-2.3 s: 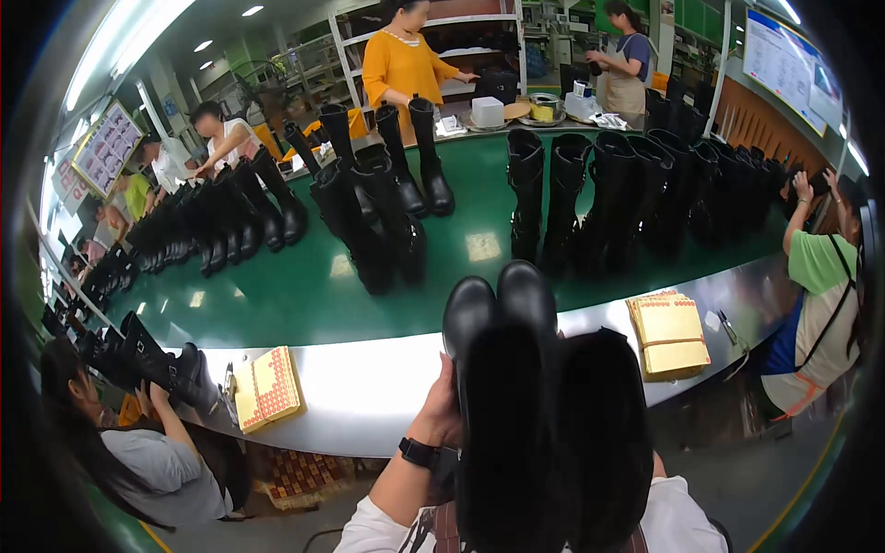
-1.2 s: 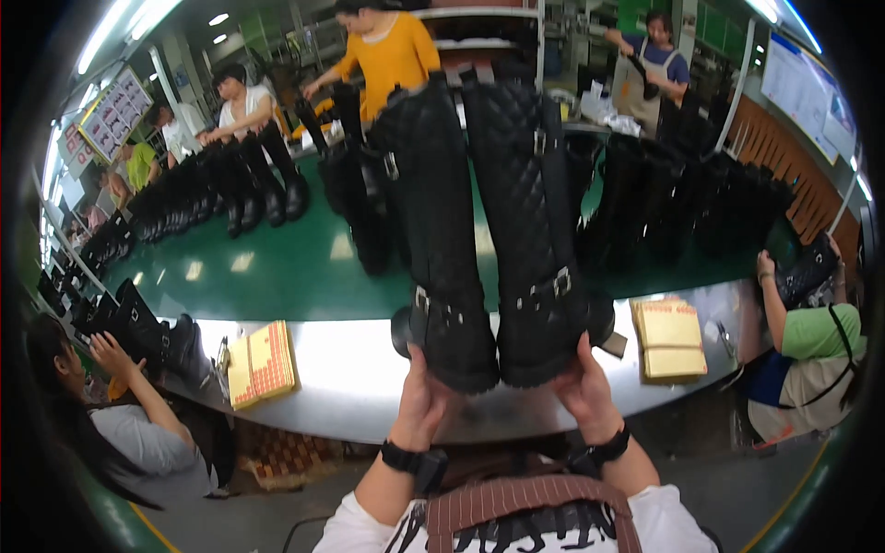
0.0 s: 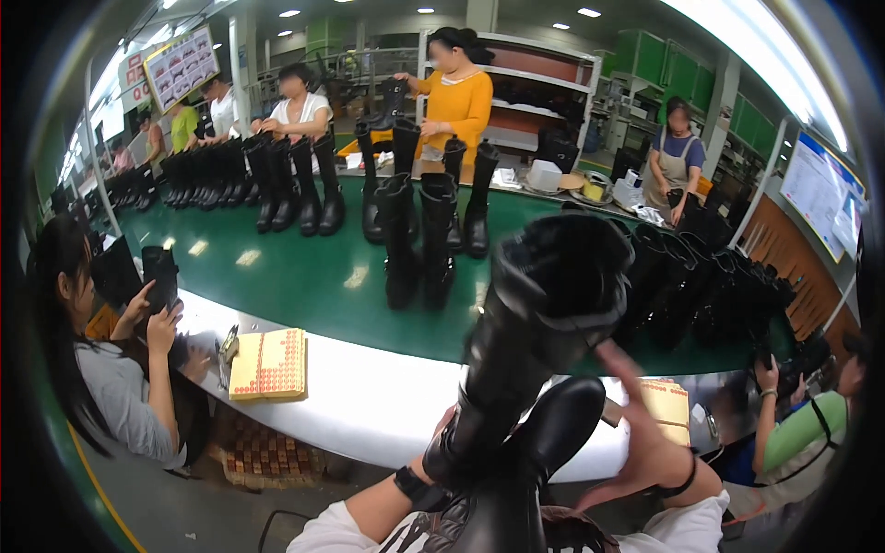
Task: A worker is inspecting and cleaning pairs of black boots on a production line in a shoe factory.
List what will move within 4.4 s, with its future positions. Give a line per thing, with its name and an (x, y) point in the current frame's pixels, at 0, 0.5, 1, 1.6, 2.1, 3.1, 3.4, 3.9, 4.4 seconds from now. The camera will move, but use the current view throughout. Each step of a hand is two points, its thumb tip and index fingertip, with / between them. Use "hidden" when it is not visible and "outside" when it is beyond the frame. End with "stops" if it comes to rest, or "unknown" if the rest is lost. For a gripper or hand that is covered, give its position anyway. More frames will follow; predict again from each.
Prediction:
tall black buckled boot: (519, 346) (494, 351) (508, 361) (561, 402) (544, 433) (542, 195) (534, 214) (510, 201) (510, 201)
tall black buckled boot: (526, 463) (590, 365) (565, 387) (613, 431) (591, 444) (564, 194) (557, 210) (533, 201) (533, 201)
tall black buckled boot: (639, 276) (639, 276) (639, 276) (639, 276) (639, 276) (639, 276) (639, 276) (639, 276) (566, 278)
left hand: (489, 416)/(504, 403) (467, 422)/(489, 415) (467, 420)/(501, 424) (484, 435)/(507, 440) (487, 440)/(508, 441) (404, 375)/(422, 378) (408, 380)/(424, 383) (408, 373)/(422, 378) (414, 369)/(425, 368)
right hand: (575, 492)/(602, 381) (563, 419)/(550, 409) (571, 448)/(608, 367) (635, 381)/(627, 268) (608, 405)/(578, 349) (571, 153)/(589, 150) (558, 169)/(554, 158) (573, 177)/(585, 161) (544, 242)/(568, 233)

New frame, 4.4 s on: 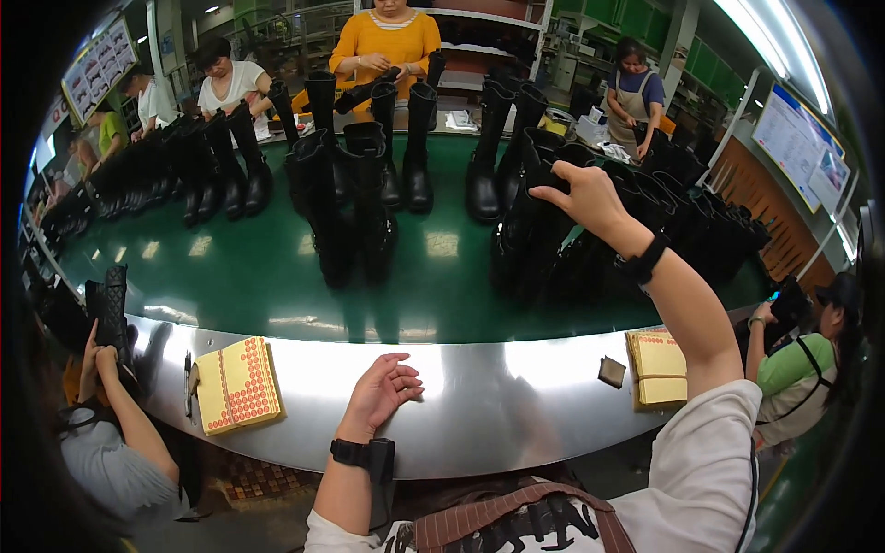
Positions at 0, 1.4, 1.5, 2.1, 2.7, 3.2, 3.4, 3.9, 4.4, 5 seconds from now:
tall black buckled boot: (523, 218) (307, 377) (309, 372) (330, 398) (329, 406) (312, 423) (319, 430) (321, 381) (316, 326) (272, 357)
tall black buckled boot: (557, 235) (374, 400) (375, 400) (405, 408) (406, 414) (400, 436) (401, 447) (381, 417) (388, 361) (343, 392)
left hand: (395, 361)/(407, 355) (365, 396)/(304, 377) (361, 392)/(301, 374) (296, 361)/(250, 349) (231, 328)/(198, 317) (183, 279)/(162, 270) (169, 260)/(153, 252) (149, 289)/(135, 281) (380, 410)/(368, 399) (317, 439)/(292, 424)
right hand: (533, 196)/(559, 184) (477, 211)/(492, 205) (470, 208)/(488, 200) (473, 224)/(476, 200) (467, 213)/(482, 201) (456, 213)/(474, 198) (454, 209)/(472, 198) (507, 199)/(513, 207) (492, 252)/(496, 249) (473, 200)/(472, 215)

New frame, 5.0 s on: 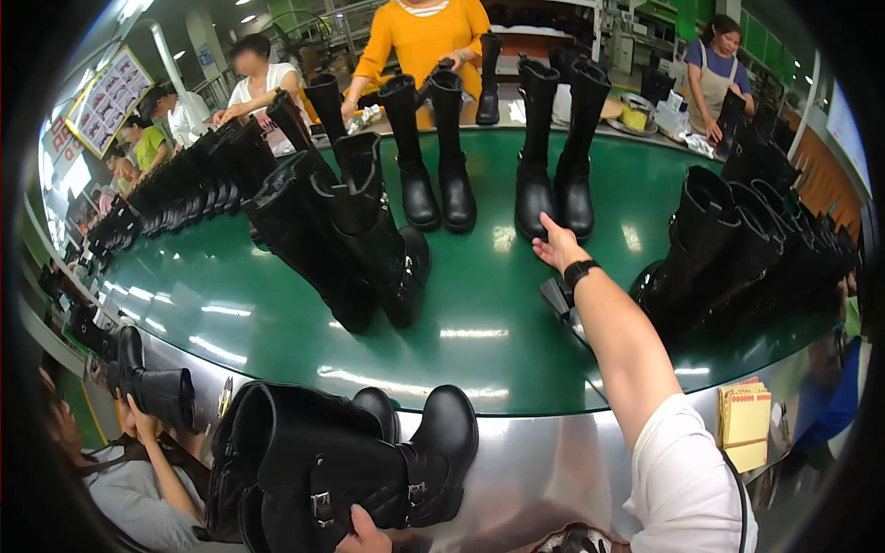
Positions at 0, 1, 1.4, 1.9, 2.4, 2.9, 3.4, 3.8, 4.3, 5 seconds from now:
tall black buckled boot: (535, 152) (765, 491) hidden (750, 522) (706, 520) (655, 500) (652, 507) (642, 516) (635, 518) (703, 511)
tall black buckled boot: (277, 442) (284, 473) stops
tall black buckled boot: (362, 477) (565, 455) (422, 485) stops
small brown cleaning block: hidden (705, 447) (705, 447) (705, 447) (692, 429) (598, 514) (612, 518) (608, 520) (635, 522) (685, 447)
left hand: (339, 507)/(313, 488) (566, 530)/(525, 480) (524, 499)/(484, 463) (559, 473)/(579, 441) (554, 473)/(594, 445) (538, 460)/(567, 437) (542, 461)/(559, 435) (541, 462)/(555, 436) (540, 459)/(561, 436) (541, 482)/(578, 450)
right hand: (541, 211)/(540, 227) (646, 465)/(625, 484) (648, 501)/(625, 518) (646, 506)/(624, 524) (694, 430)/(708, 410) (592, 523)/(611, 522) (602, 528)/(624, 523) (601, 530)/(621, 528) (622, 534)/(639, 530) (668, 475)/(673, 455)

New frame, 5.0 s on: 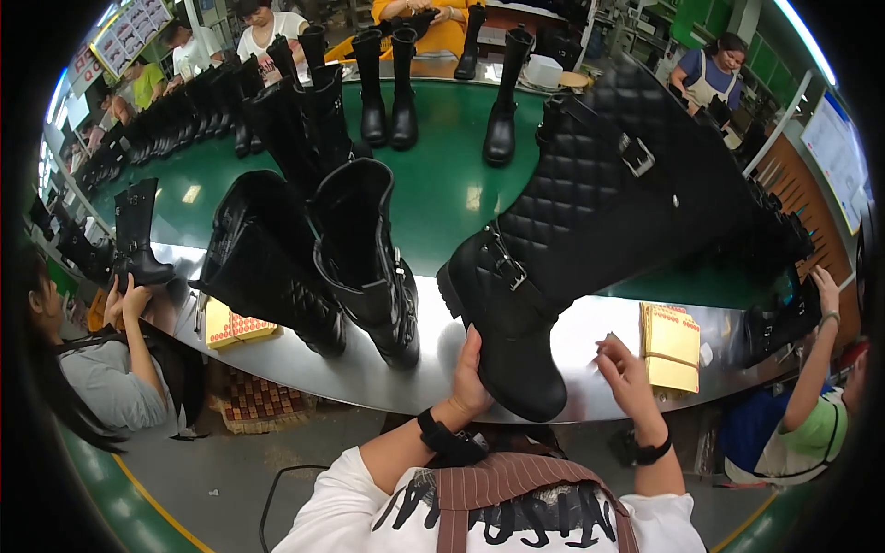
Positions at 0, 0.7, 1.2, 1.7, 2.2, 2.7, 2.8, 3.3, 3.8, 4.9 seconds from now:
tall black buckled boot: (567, 235) (458, 103) (470, 89) (464, 99) stops
tall black buckled boot: (270, 270) (270, 270) (270, 270) (270, 270) (270, 270) (270, 270) (270, 270) (353, 252) (512, 287) (484, 347)
tall black buckled boot: (366, 263) (366, 263) (366, 263) (366, 263) (366, 263) (366, 263) (366, 263) (424, 260) (627, 300) (649, 320)
left hand: (469, 325)/(503, 309) (446, 289)/(450, 276) (465, 316)/(469, 309) (476, 318)/(480, 316) (509, 325)/(513, 319) (361, 356)/(311, 313) (407, 372)/(341, 300) (424, 300)/(403, 288) (499, 343)/(515, 320) (457, 444)/(486, 434)
right hand: (591, 361)/(597, 348) (494, 218)/(474, 232) (459, 150)/(455, 166) (488, 170)/(492, 176) (455, 231)/(454, 228) (606, 354)/(609, 345) (592, 364)/(595, 357) (588, 376)/(611, 332) (586, 359)/(603, 333) (517, 312)/(517, 295)

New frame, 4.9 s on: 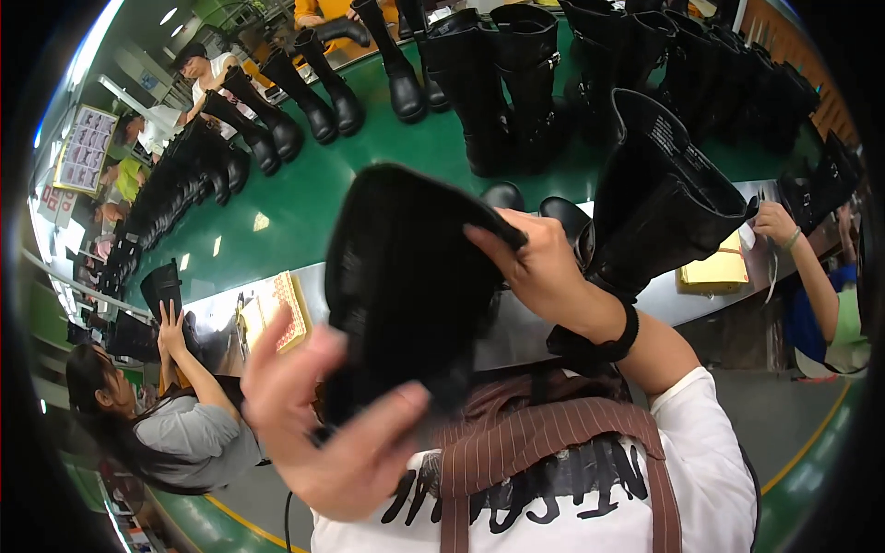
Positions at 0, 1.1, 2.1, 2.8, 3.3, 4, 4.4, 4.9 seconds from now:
tall black buckled boot: (408, 297) (406, 255) (414, 251) (414, 251) (414, 251) (415, 262) (557, 317) (467, 142)
tall black buckled boot: (643, 221) (643, 221) (655, 195) (639, 215) (644, 203) (665, 233) (630, 302) (579, 128)
left hand: (409, 406)/(412, 393) (475, 317)/(453, 302) (587, 268)/(572, 234) (609, 266)/(607, 296) (478, 355)/(454, 353) (508, 283)/(500, 254) (487, 252)/(492, 223) (449, 254)/(494, 232)
right hand: (473, 246)/(468, 228) (459, 289)/(468, 290) (680, 225)/(748, 162) (610, 291)/(613, 269) (608, 296)/(606, 253) (582, 280)/(576, 243) (603, 240)/(575, 225) (620, 227)/(583, 223)

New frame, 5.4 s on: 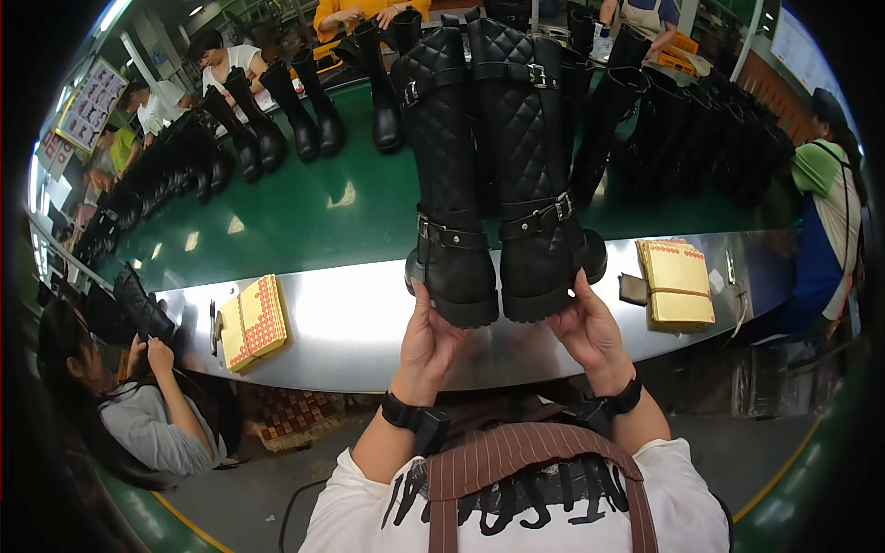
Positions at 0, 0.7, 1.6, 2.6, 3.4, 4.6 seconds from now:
tall black buckled boot: (382, 94) (382, 94) (382, 94) (382, 94) (382, 94) (266, 115)
tall black buckled boot: (447, 187) (470, 222) (520, 218) (461, 73) (514, 14) (514, 14)
tall black buckled boot: (532, 180) (540, 241) (586, 267) (483, 49) (578, 27) (578, 27)
left hand: (409, 282)/(446, 265) (434, 289)/(475, 272) (483, 289)/(510, 284) (386, 271)/(401, 268) (365, 157)/(372, 166) (276, 186)/(287, 182)
right hand: (583, 271)/(556, 263) (558, 303)/(624, 213) (612, 189)/(596, 128) (480, 41)/(486, 22) (640, 220)/(645, 215) (736, 283)/(741, 279)

